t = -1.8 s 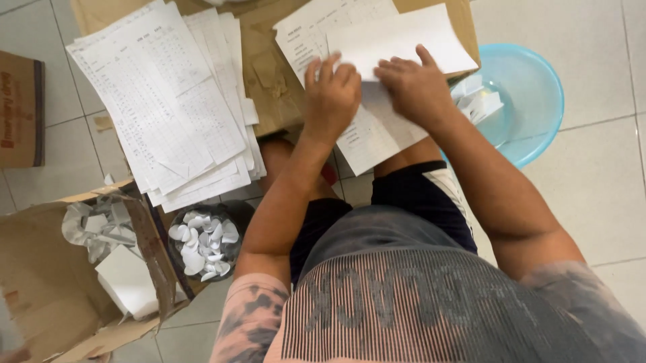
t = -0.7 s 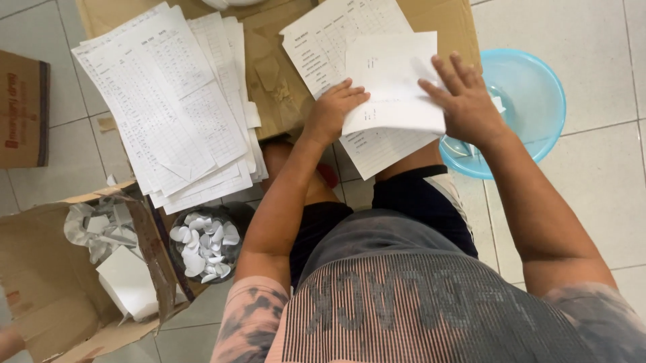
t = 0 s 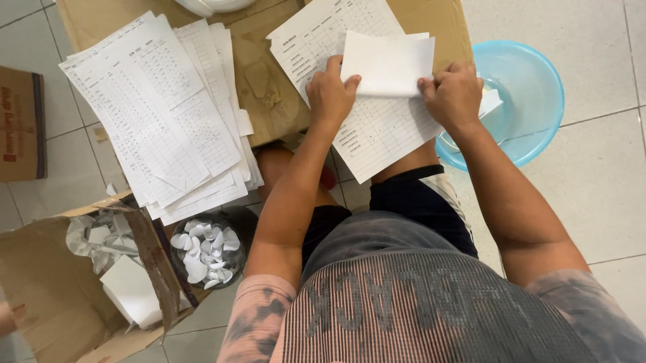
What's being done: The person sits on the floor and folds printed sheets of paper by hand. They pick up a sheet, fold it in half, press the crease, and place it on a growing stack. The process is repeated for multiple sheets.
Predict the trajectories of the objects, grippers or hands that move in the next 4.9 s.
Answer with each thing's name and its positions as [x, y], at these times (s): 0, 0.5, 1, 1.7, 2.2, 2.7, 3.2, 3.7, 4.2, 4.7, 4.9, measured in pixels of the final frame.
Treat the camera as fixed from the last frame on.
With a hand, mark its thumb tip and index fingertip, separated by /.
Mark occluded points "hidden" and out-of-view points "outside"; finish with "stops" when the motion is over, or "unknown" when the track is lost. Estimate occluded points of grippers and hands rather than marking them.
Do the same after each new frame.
white paper sheet being folded: [388, 66] [386, 61] [382, 63] [378, 64] [374, 68] [375, 74] [366, 77] [331, 108] [284, 129] [289, 142] [285, 153]
left hand: [358, 78]/[343, 64] [354, 70]/[344, 63] [350, 74]/[340, 60] [350, 80]/[335, 64] [346, 85]/[331, 68] [346, 89]/[327, 68] [336, 94]/[318, 77] [298, 134]/[278, 119] [255, 162]/[233, 146] [263, 175]/[241, 159] [261, 185]/[226, 167]
right hand: [423, 78]/[431, 92] [425, 67]/[438, 89] [417, 69]/[433, 88] [410, 44]/[424, 44] [409, 47]/[421, 43] [407, 57]/[424, 55] [405, 80]/[413, 74] [377, 102]/[377, 96] [329, 103]/[324, 106] [330, 118]/[331, 125] [328, 126]/[329, 133]

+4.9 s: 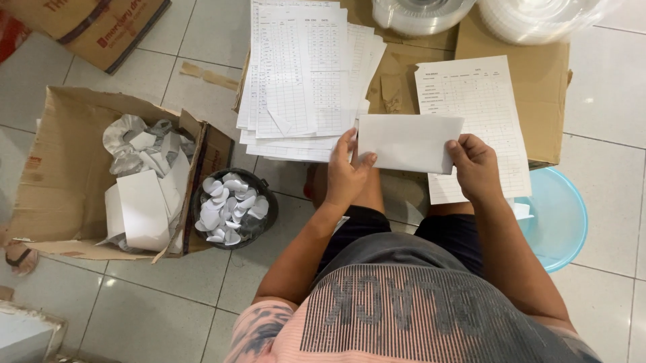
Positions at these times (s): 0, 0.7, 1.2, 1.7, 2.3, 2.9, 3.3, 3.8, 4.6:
white paper sheet being folded: [408, 143] [413, 182] [426, 185] [443, 190] [449, 178] [451, 175] [453, 179] [453, 182] [450, 191]
left hand: [378, 156]/[354, 130] [408, 172]/[406, 159] [422, 177]/[420, 163] [449, 173]/[445, 165] [456, 163]/[449, 151] [455, 160]/[449, 151] [460, 164]/[452, 157] [465, 157]/[460, 161] [463, 164]/[460, 166]
right hand: [451, 141]/[446, 147] [448, 168]/[439, 167] [459, 174]/[459, 170] [473, 175]/[475, 167] [470, 162]/[465, 161] [465, 160]/[463, 159] [464, 161]/[462, 161] [463, 166]/[462, 167] [461, 176]/[460, 178]

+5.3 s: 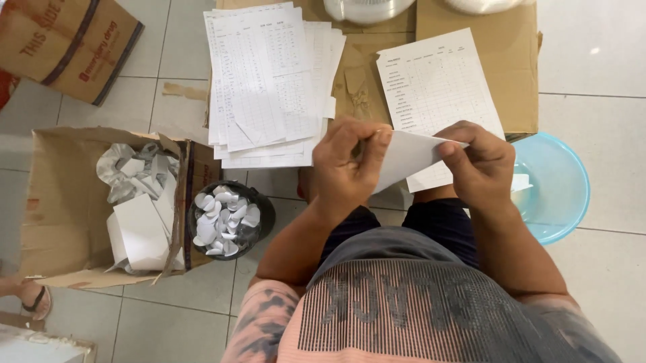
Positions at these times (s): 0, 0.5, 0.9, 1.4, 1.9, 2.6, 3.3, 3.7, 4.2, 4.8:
white paper sheet being folded: [406, 156] [396, 146] [393, 141] [394, 143] [391, 145] [401, 173] [391, 190] [300, 101] [400, 183] [412, 159]
left hand: [385, 131]/[384, 134] [372, 116]/[374, 118] [374, 112]/[374, 112] [385, 121]/[371, 126] [379, 120]/[366, 132] [412, 140]/[412, 140] [408, 143]/[403, 146] [268, 81]/[268, 86] [408, 149]/[402, 146] [383, 141]/[379, 139]
right hand: [443, 144]/[437, 144] [442, 124]/[424, 120] [442, 122]/[425, 128] [448, 118]/[433, 126] [446, 119]/[434, 125] [408, 143]/[406, 150] [403, 153]/[403, 162] [416, 185]/[416, 189] [414, 157]/[411, 163] [457, 145]/[448, 146]

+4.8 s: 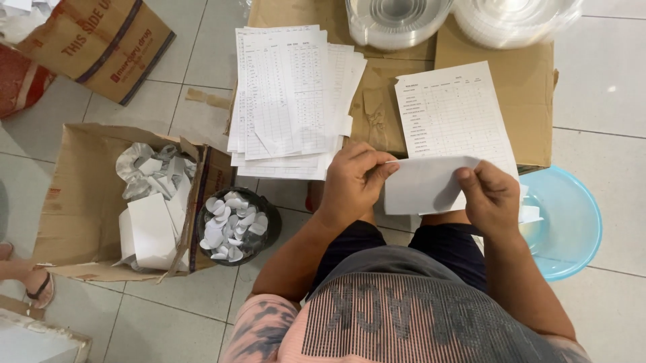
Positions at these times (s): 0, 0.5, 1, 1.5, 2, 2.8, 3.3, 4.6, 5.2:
white paper sheet being folded: [424, 185] [420, 215] [473, 129] [454, 124] [463, 142] [481, 148] [459, 152] [460, 176] [457, 179]
left hand: [398, 165]/[394, 163] [430, 180]/[425, 179] [425, 207]/[429, 168] [412, 154]/[403, 171] [415, 162]/[411, 156] [422, 147]/[427, 137] [450, 152]/[453, 154] [466, 173]/[453, 173] [465, 176]/[458, 173]
right hand: [469, 174]/[460, 174] [437, 178]/[438, 179] [536, 167]/[521, 161] [477, 157]/[515, 123] [482, 144]/[485, 133] [523, 146]/[516, 156] [460, 175]/[486, 147] [463, 171]/[464, 175] [463, 177]/[468, 180]

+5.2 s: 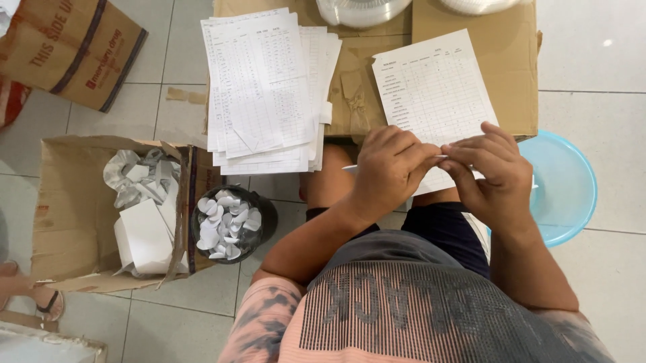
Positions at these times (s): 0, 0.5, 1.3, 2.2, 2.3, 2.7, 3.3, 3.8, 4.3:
white paper sheet being folded: [436, 159] [442, 167] [433, 104] [447, 107] [458, 95] [440, 108] [438, 101] stops
left hand: [442, 156]/[435, 153] [426, 164]/[425, 153] [416, 155]/[436, 120] [440, 148]/[447, 123] [438, 147]/[449, 118] [425, 137]/[439, 109] [438, 120]/[428, 124] [443, 110]/[432, 120] [443, 106]/[428, 114]
right hand: [442, 156]/[447, 159] [479, 154]/[468, 153] [443, 142]/[441, 141] [474, 123]/[485, 119] [486, 112]/[487, 113] [467, 131]/[462, 136] [477, 125]/[481, 126] [473, 122]/[480, 123] [477, 117]/[483, 125]

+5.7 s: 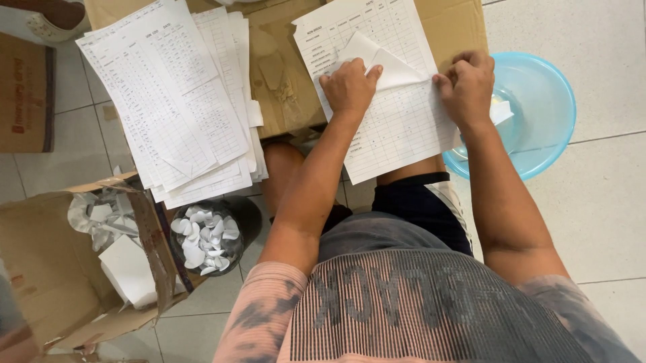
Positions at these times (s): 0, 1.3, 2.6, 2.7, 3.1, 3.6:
left hand: [379, 67]/[363, 81] [381, 67]/[364, 82] [380, 68]/[361, 76] [378, 78]/[356, 77] [376, 78]/[358, 77] [370, 91]/[370, 96]
right hand: [438, 76]/[450, 83] [418, 79]/[422, 60] [373, 117]/[381, 76] stops

